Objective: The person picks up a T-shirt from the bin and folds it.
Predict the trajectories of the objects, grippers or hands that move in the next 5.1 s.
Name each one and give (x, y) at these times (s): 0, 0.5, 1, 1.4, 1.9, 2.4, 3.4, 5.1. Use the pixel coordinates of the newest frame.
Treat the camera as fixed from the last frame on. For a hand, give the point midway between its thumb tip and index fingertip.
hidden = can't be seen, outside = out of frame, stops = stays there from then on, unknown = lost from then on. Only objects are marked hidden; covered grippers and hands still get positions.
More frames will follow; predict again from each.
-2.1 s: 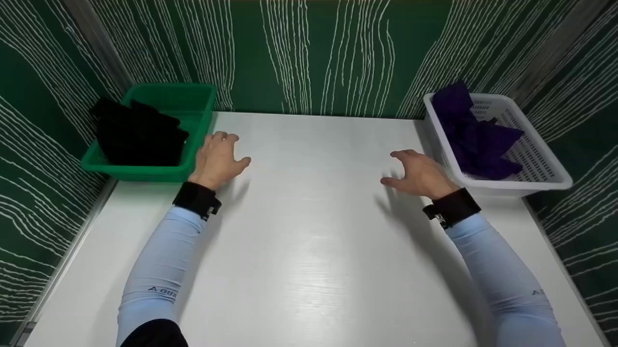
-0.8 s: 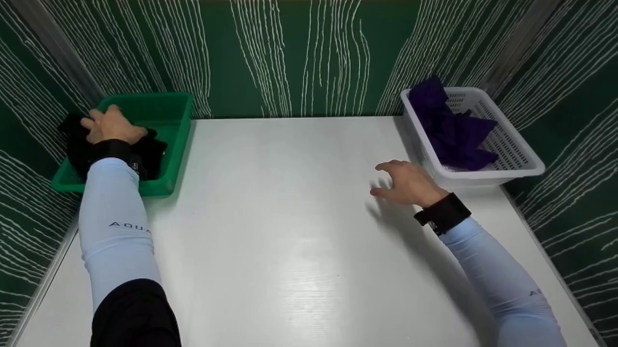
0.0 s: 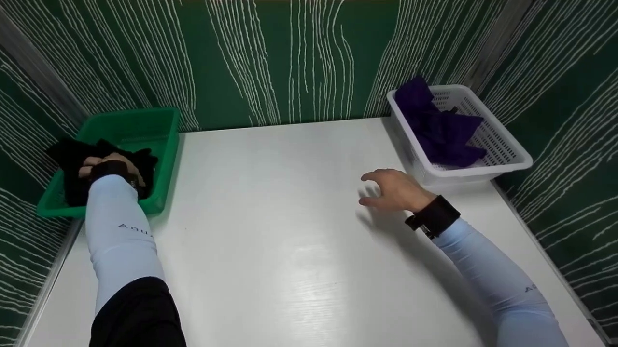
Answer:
black T-shirt: (104, 171) (109, 170) (108, 163) (105, 149) (105, 129) (132, 93) (268, 174) (294, 176)
left hand: (140, 172) (129, 173) (132, 161) (127, 136) (131, 116) (156, 81) (286, 164) unknown
right hand: (374, 188) (375, 190) (373, 190) (372, 191) (369, 194) (362, 188) (340, 190) (363, 110)

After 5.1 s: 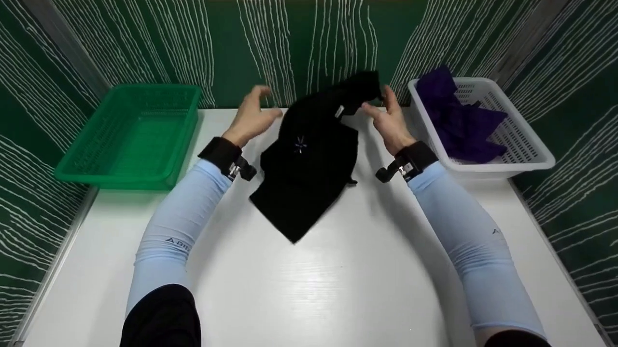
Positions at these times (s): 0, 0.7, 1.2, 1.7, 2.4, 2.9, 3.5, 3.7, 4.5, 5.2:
black T-shirt: (309, 159) (309, 162) (315, 162) (333, 153) (326, 154) (326, 180) (327, 194) (329, 196) (320, 188) (321, 190)
right hand: (384, 97) (362, 150) (376, 140) (411, 129) (369, 197) (364, 174) (364, 158) (364, 163) (367, 163) (384, 158)

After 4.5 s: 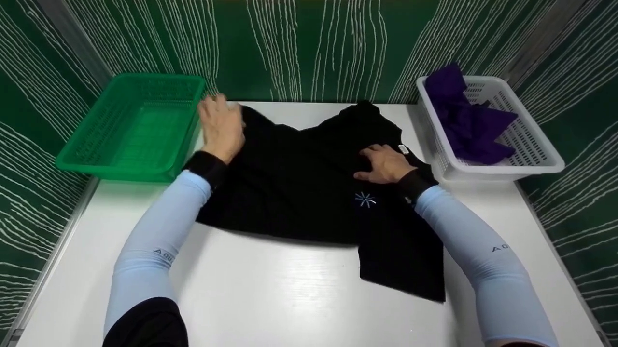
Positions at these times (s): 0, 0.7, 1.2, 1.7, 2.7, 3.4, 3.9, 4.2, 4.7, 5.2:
right hand: (371, 161) (389, 156) (388, 156) (386, 156) (388, 168) (374, 124) (400, 181) (419, 240) (433, 271) (430, 259)

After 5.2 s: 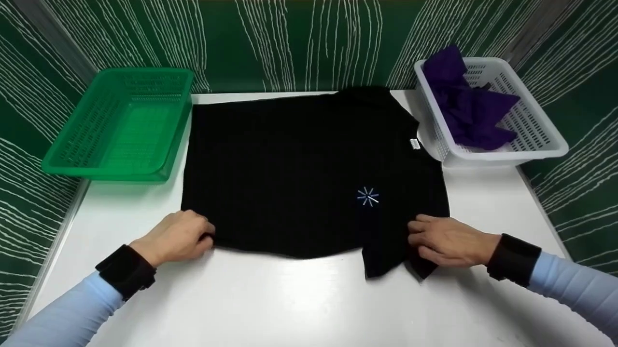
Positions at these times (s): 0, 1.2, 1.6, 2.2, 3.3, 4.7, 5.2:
black T-shirt: (315, 176) (313, 160) (311, 149) (312, 150) (311, 150) (312, 151) (313, 157)
left hand: (219, 237) (204, 168) (213, 145) (229, 169) (226, 170) (205, 187) (224, 191)
right hand: (431, 250) (439, 158) (419, 123) (419, 154) (381, 111) (454, 184) (435, 190)

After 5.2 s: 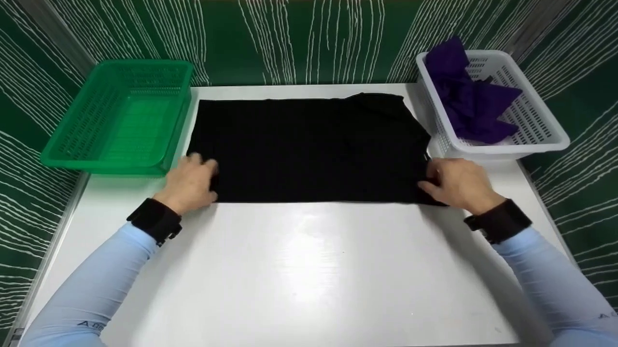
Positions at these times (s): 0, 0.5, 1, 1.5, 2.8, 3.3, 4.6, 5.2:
black T-shirt: (314, 150) (312, 161) (315, 171) stops
left hand: (225, 184) (230, 211) (274, 199) (333, 202) (223, 199) (243, 137) (239, 125) (240, 134)
right hand: (437, 183) (417, 204) (389, 207) (333, 208) (442, 189) (403, 131) (399, 106) (389, 125)

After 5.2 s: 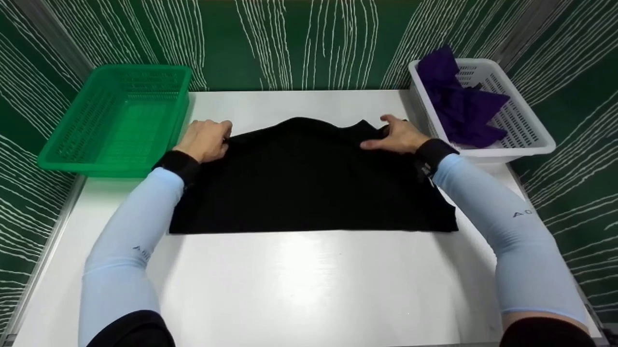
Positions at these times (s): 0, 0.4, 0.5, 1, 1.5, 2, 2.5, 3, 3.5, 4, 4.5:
black T-shirt: (311, 177) (311, 179) (312, 180) (311, 191) (312, 192) (312, 192) (312, 192) (312, 192) (312, 192) (312, 192) (308, 185)
left hand: (237, 138) (241, 150) (237, 153) (212, 172) (206, 203) (297, 170) (335, 173) (302, 165) (236, 166) (237, 174) (250, 193)
right hand: (384, 129) (384, 144) (383, 145) (410, 171) (418, 220) (364, 177) (335, 170) (367, 161) (409, 163) (389, 189) (364, 182)

